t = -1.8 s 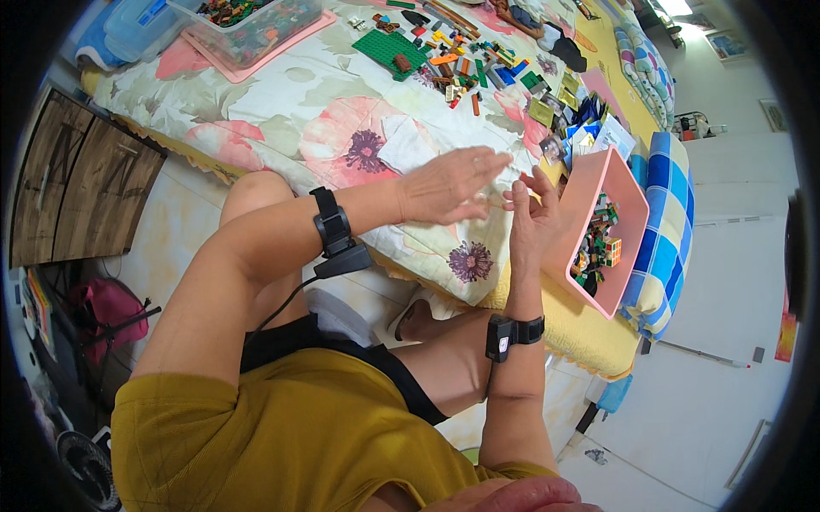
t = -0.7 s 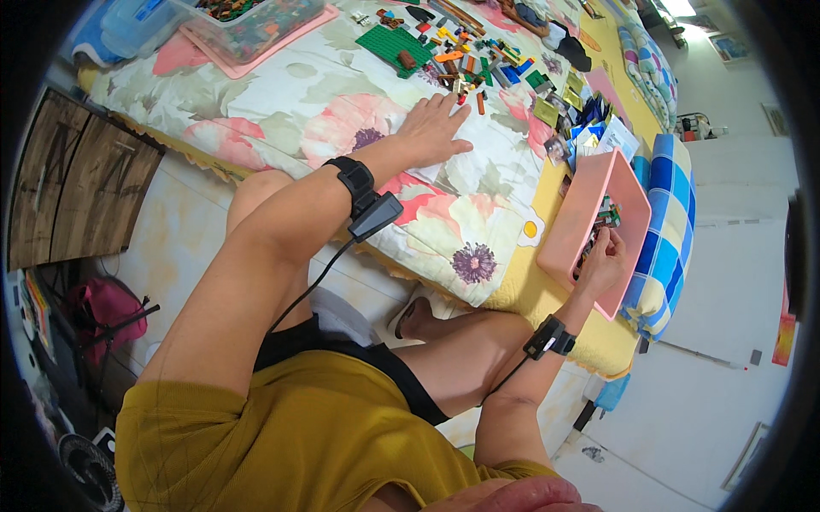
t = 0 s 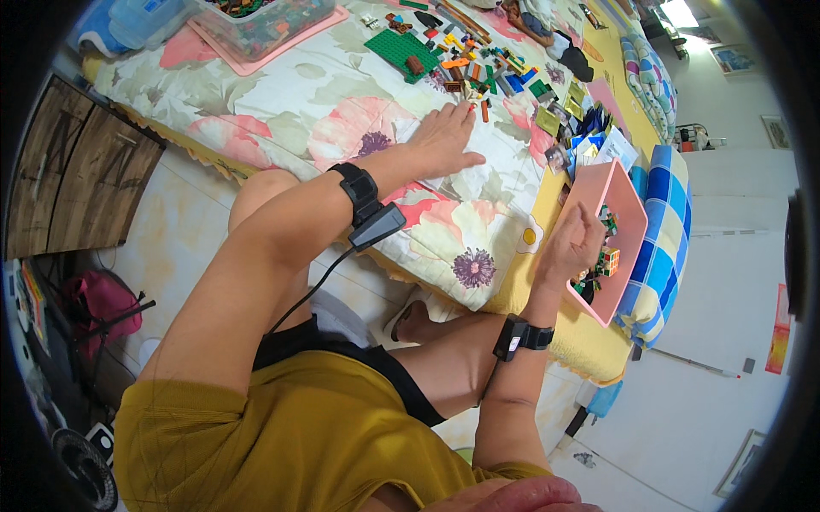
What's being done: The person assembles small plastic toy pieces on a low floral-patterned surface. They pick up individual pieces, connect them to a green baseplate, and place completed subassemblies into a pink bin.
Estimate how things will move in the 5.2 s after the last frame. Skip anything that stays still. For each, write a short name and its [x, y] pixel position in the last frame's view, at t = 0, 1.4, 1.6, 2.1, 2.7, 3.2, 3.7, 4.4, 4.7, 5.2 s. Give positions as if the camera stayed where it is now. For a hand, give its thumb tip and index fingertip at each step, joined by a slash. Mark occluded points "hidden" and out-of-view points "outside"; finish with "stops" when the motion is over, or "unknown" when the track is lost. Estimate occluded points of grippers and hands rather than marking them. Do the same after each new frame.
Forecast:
small cream brick piece: [470, 101] [470, 101] [476, 101] [524, 148] [577, 204] hidden hidden hidden hidden hidden
left hand: [477, 160]/[471, 113] [471, 145]/[471, 106] [472, 145]/[462, 102] [512, 168]/[508, 146] [506, 210]/[516, 189] [479, 161]/[489, 132] [484, 142]/[481, 113] [513, 211]/[525, 204] [502, 219]/[503, 211] [491, 189]/[485, 186]
right hand: [576, 211]/[581, 207] [611, 245]/[622, 241] [611, 239]/[623, 235] [550, 201]/[569, 189] [570, 212]/[573, 205] [604, 250]/[609, 245] [612, 238]/[620, 233] [522, 162]/[521, 156] [606, 226]/[612, 216] [565, 156]/[569, 151]

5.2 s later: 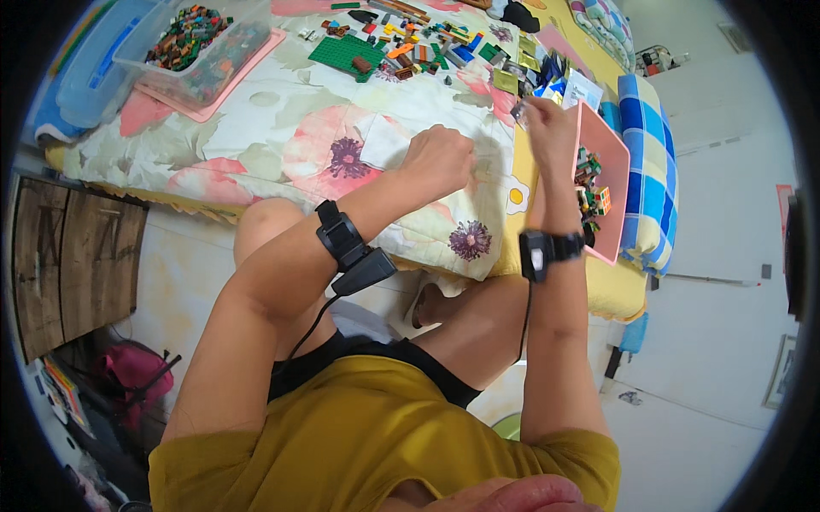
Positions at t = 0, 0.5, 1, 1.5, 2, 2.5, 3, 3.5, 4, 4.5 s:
large green baseplate: [342, 59] [342, 59] [342, 59] [342, 59] [342, 59] [341, 60] [339, 56] [338, 64] [374, 52] [624, 158]
left hand: [466, 161]/[459, 160] [433, 188]/[433, 166] [431, 173]/[429, 165] [420, 157]/[421, 136] [321, 51]/[323, 48] [346, 60]/[343, 60] [340, 44]/[346, 56] [337, 44]/[344, 61] [327, 45]/[342, 59] [340, 70]/[348, 75]
right hand: [530, 111]/[533, 105] [457, 87]/[459, 87] [602, 188]/[606, 185] [605, 139]/[606, 131] [372, 69]/[386, 64] [552, 104]/[552, 103] [589, 169]/[598, 176] [401, 71]/[396, 85] [404, 67]/[403, 73] [631, 183]/[626, 184]

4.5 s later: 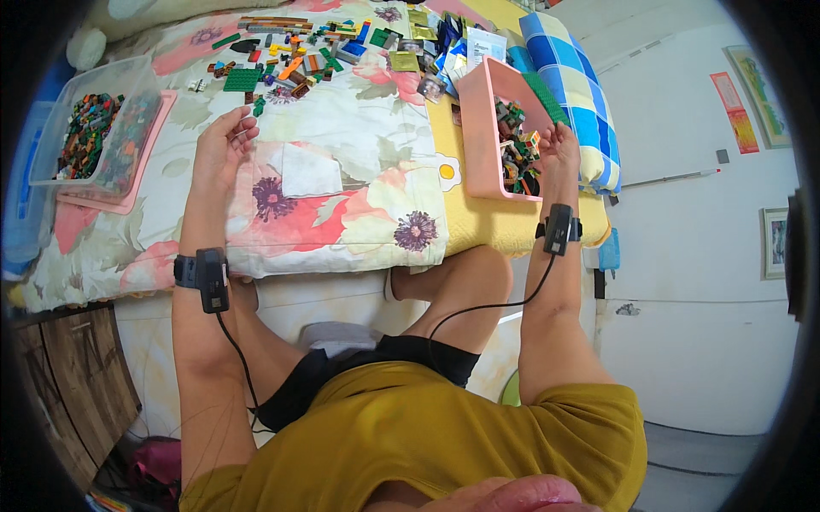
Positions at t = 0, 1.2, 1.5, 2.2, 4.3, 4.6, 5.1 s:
large green baseplate: [546, 99] [513, 97] stops
narrow green plate: [225, 41] [225, 41] [225, 41] [225, 41] [225, 41] [225, 41] [262, 6]
left hand: [237, 111]/[246, 111] [250, 107]/[255, 112] [259, 106]/[266, 111] [232, 118]/[248, 114] [243, 123]/[252, 125] [231, 125]/[242, 121] [218, 123]/[230, 119]
right hand: [559, 120]/[554, 123] [544, 101]/[541, 102] [540, 37]/[536, 45] [199, 95]/[191, 81] unknown

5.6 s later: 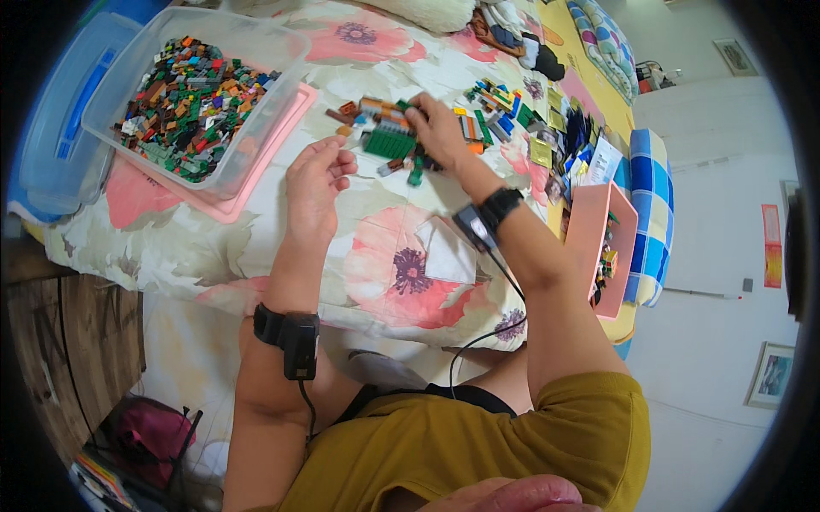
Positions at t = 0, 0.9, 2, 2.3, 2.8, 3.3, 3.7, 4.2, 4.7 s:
small green plate: [388, 142] [359, 210] stops
narrow green plate: [405, 106] [486, 75] [503, 151] [539, 171] hidden hidden hidden hidden hidden
long brown brick assembly: [384, 111] [404, 160] stops
orange brick separator: hidden [468, 237] [468, 237] [468, 237] [468, 237] [468, 237] [465, 234] [630, 242] [606, 280]
bunch of blue, grey and green bricks: [493, 113] [478, 114] [463, 181] stops
white folded cloth: [450, 251] [450, 251] [450, 251] [450, 251] [450, 251] [470, 272] [493, 283] [532, 316] [559, 352]
left hand: [333, 143]/[343, 141] [321, 153]/[319, 145] [343, 139]/[323, 120] [392, 151]/[368, 127] [383, 155]/[365, 133] [439, 232]/[437, 219] [442, 233]/[443, 224] [455, 267]/[473, 245] [456, 284]/[465, 260]
right hand: [410, 110]/[412, 106] [488, 77]/[483, 78] [499, 156]/[494, 153] [533, 176]/[529, 173] [616, 241]/[619, 243] [512, 260]/[516, 251] [466, 249]/[465, 242] [617, 252]/[620, 251] [613, 277]/[613, 271]

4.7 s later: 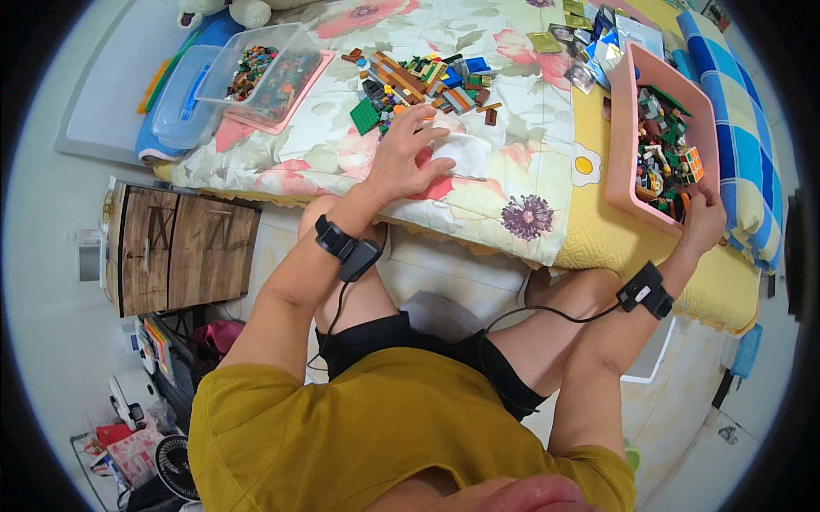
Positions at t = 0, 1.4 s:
left hand: [446, 161]/[445, 132] [421, 126]/[416, 115]

